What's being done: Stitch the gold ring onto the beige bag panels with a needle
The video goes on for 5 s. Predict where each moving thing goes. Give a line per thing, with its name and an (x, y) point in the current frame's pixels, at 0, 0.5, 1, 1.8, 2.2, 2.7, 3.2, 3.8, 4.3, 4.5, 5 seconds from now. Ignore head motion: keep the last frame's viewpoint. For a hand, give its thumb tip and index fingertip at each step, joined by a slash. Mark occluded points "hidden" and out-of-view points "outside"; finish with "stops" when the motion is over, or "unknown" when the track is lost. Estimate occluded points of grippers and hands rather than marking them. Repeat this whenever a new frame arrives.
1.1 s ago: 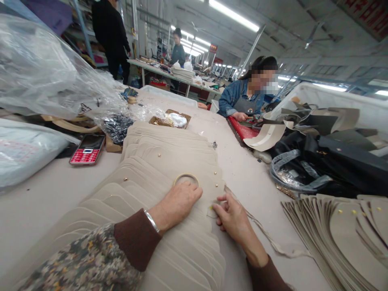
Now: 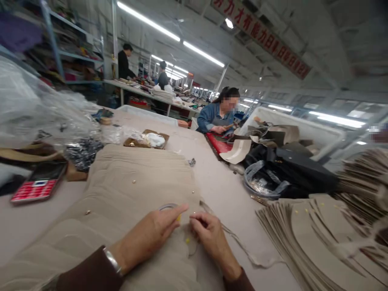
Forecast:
thin roll of yellowish tape: (169, 215) (170, 217) (171, 215) (164, 205) (162, 207) (163, 205) (167, 212) (173, 216) (171, 209) (164, 202) (160, 203)
left hand: (175, 222)/(186, 211) (179, 228)/(186, 218) (181, 225)/(182, 230) (170, 220)/(172, 225) (169, 220)/(172, 225) (166, 220)/(172, 225) (175, 221)/(188, 214) (180, 226)/(186, 219) (180, 215)/(179, 220) (173, 213)/(174, 217) (168, 215)/(171, 218)
right hand: (192, 222)/(187, 224) (187, 227)/(183, 232) (187, 220)/(188, 225) (191, 227)/(194, 231) (192, 228)/(192, 227) (192, 227)/(190, 234) (191, 234)/(185, 231) (190, 224)/(185, 229) (194, 210)/(196, 215) (192, 214)/(195, 219) (191, 221)/(190, 226)

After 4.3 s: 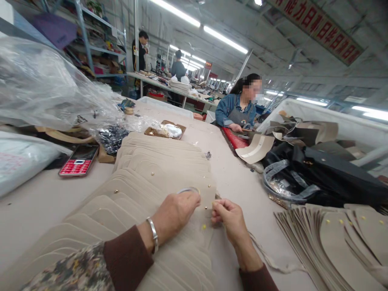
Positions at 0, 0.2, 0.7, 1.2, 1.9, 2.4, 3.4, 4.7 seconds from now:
thin roll of yellowish tape: (189, 198) (182, 190) (177, 191) (177, 191) (180, 191) (185, 199) (178, 190) (182, 190)
left hand: (197, 204)/(196, 209) (190, 201)/(190, 206) (185, 203)/(187, 206) (184, 203)/(187, 206) (187, 201)/(190, 205) (195, 209)/(202, 194) (188, 202)/(188, 206) (189, 201)/(192, 205)
right hand: (211, 202)/(212, 207) (208, 205)/(210, 211) (206, 212)/(204, 217) (205, 209)/(204, 207) (203, 213)/(202, 220) (206, 207)/(201, 202) (208, 201)/(208, 203) (201, 212)/(200, 219)

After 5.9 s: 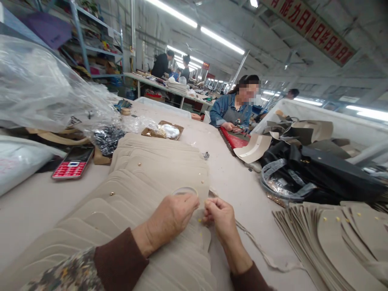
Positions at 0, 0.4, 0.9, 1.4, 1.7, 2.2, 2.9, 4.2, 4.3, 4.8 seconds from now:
thin roll of yellowish tape: (186, 198) (177, 192) (175, 195) (175, 195) (175, 196) (175, 194) (182, 200) (177, 192) stops
left hand: (192, 205)/(192, 210) (185, 204)/(186, 207) (181, 207)/(185, 211) (180, 208)/(185, 212) (180, 208)/(184, 212) (182, 206)/(186, 209) (192, 212)/(199, 200) (185, 207)/(186, 210) (185, 207)/(186, 210) (181, 206)/(184, 208)
right hand: (203, 201)/(204, 206) (201, 204)/(201, 209) (202, 208)/(201, 214) (198, 212)/(196, 216) (200, 213)/(200, 215) (197, 213)/(196, 221) (199, 210)/(193, 212) (200, 211)/(202, 217) (200, 212)/(200, 218) (202, 214)/(201, 219)

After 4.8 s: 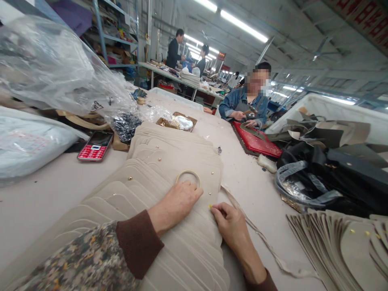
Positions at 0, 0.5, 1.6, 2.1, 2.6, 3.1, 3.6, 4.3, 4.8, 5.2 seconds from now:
thin roll of yellowish tape: (189, 182) (187, 184) (195, 191) (188, 180) (189, 181) (188, 182) (189, 181) (196, 190) (197, 188) (187, 182)
left hand: (194, 197)/(196, 199) (196, 196)/(199, 199) (206, 201)/(203, 205) (198, 194)/(197, 195) (197, 195)/(197, 198) (197, 195)/(197, 198) (196, 192)/(198, 196) (205, 201)/(209, 197) (204, 194)/(203, 199) (196, 195)/(196, 198)
right hand: (214, 208)/(212, 213) (209, 209)/(209, 218) (210, 200)/(210, 205) (214, 195)/(213, 199) (211, 201)/(209, 206) (211, 202)/(210, 206) (207, 204)/(209, 217) (213, 202)/(206, 203) (217, 192)/(217, 196) (213, 198)/(212, 201)

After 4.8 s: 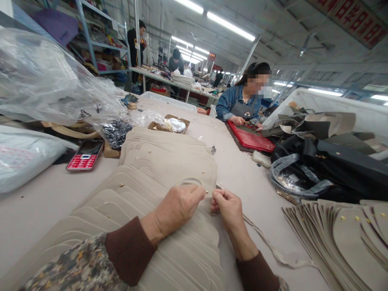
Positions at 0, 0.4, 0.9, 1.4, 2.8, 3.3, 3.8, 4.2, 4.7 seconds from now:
thin roll of yellowish tape: (191, 189) (182, 184) (181, 183) (182, 184) (187, 189) (184, 186) (177, 181) stops
left hand: (198, 195)/(197, 199) (191, 196)/(192, 199) (190, 197)/(190, 200) (190, 197)/(191, 200) (197, 195)/(195, 199) (194, 191)/(193, 194) (189, 191)/(189, 194) stops
right hand: (211, 192)/(212, 196) (207, 197)/(208, 201) (208, 200)/(208, 199) (206, 200)/(204, 204) (202, 192)/(202, 197) (208, 195)/(210, 197) (200, 195)/(202, 198) (201, 194)/(202, 199) (201, 192)/(200, 196)

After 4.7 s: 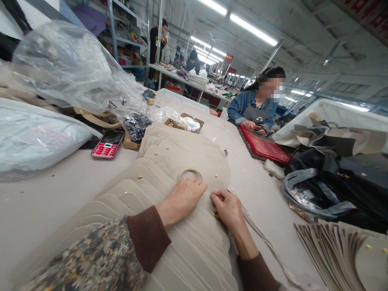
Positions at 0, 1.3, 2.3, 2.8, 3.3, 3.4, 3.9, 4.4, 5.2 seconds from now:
thin roll of yellowish tape: (190, 180) (189, 181) (200, 186) (194, 184) (198, 186) (203, 187) (193, 182) (193, 182) (197, 182)
left hand: (200, 192)/(201, 195) (201, 191)/(201, 194) (208, 193)/(216, 182) (202, 197)/(206, 192) (205, 198)/(206, 200) (208, 197)/(209, 202) (202, 195)/(202, 199) stops

